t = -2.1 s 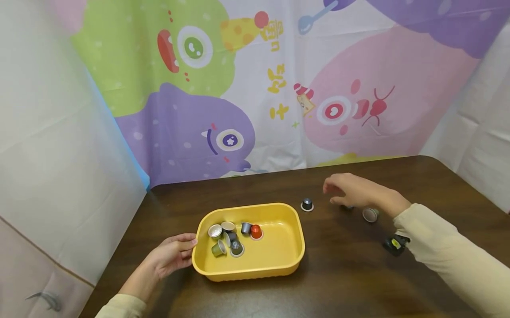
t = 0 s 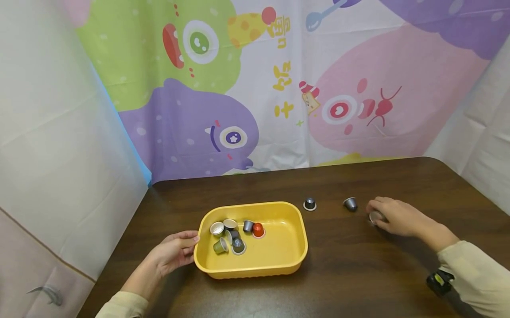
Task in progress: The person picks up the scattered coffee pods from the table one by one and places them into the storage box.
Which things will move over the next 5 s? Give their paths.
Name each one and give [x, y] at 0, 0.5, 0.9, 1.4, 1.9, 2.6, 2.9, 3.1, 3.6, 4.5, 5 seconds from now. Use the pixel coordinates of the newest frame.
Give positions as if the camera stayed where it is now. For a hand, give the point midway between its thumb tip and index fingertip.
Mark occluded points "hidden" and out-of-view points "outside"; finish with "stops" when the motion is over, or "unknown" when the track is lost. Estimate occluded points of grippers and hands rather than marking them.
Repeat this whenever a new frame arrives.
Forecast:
beige coffee pod: [375, 217] [378, 218] [374, 217] [363, 216] [357, 214] [350, 215] [346, 215] [343, 215] [336, 214] [319, 210] [307, 209]
right hand: [363, 215] [364, 217] [360, 216] [352, 214] [346, 214] [340, 213] [336, 212] [333, 212] [328, 211] [315, 208] [302, 208]

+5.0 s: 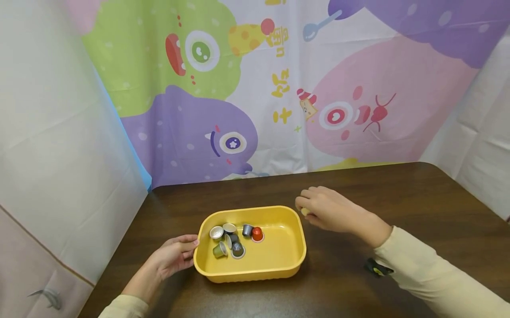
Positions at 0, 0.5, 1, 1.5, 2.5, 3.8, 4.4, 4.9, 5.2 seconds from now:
beige coffee pod: [305, 212] [293, 213] [279, 216] [265, 220] [247, 230] hidden [248, 245] stops
right hand: [301, 211] [289, 210] [275, 214] [262, 219] [247, 229] [242, 238] [242, 232] [248, 226] [254, 221]

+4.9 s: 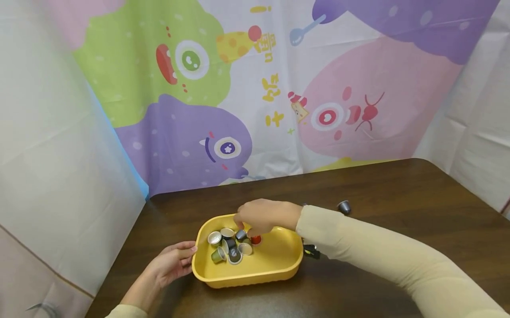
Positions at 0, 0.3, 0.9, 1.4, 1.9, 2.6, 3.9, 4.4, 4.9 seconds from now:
blue-gray metallic coffee pod: [344, 208] [344, 208] [344, 208] hidden hidden [340, 208] [337, 210] [332, 212] [327, 214]
right hand: [244, 229] [250, 224] [261, 212] [293, 203] [315, 201] [331, 208] [329, 209] [324, 210] [319, 212]

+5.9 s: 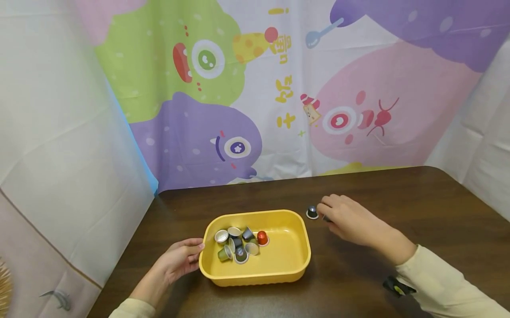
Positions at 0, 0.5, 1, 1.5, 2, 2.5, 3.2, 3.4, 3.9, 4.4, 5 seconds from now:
blue-gray metallic coffee pod: [327, 219] [322, 217] [311, 216] [294, 213] [278, 208] [267, 214] [250, 232] [249, 233] [254, 237] stops
right hand: [319, 216] [315, 216] [304, 213] [287, 211] [273, 208] [265, 214] [256, 226] [254, 226] [252, 228] [262, 218] [287, 205]

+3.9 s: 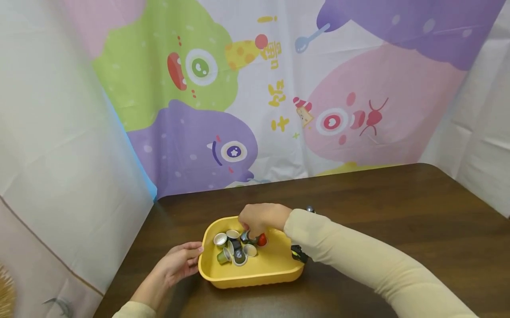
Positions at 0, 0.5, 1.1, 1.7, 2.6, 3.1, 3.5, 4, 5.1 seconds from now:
black coffee pod with silver rim: [311, 210] [311, 210] [311, 210] [311, 210] [311, 213] [312, 213] [311, 213] [309, 214] [300, 214]
right hand: [249, 229] [259, 220] [283, 206] [300, 207] [302, 212] [304, 211] [303, 211] [302, 213] [294, 213]

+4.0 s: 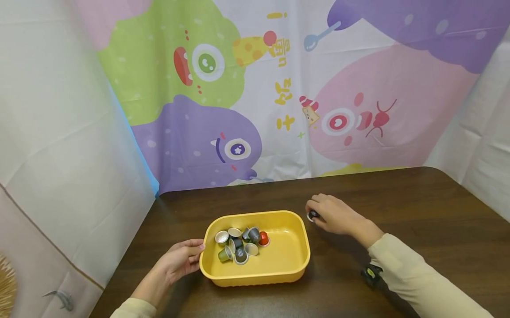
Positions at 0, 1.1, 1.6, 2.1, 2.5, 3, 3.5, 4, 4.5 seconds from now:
black coffee pod with silver rim: [313, 215] [304, 215] [300, 217] [291, 222] [282, 223] [273, 224] [283, 239] stops
right hand: [305, 213] [298, 213] [293, 216] [284, 221] [277, 222] [269, 223] [271, 227] [268, 225] [264, 225]

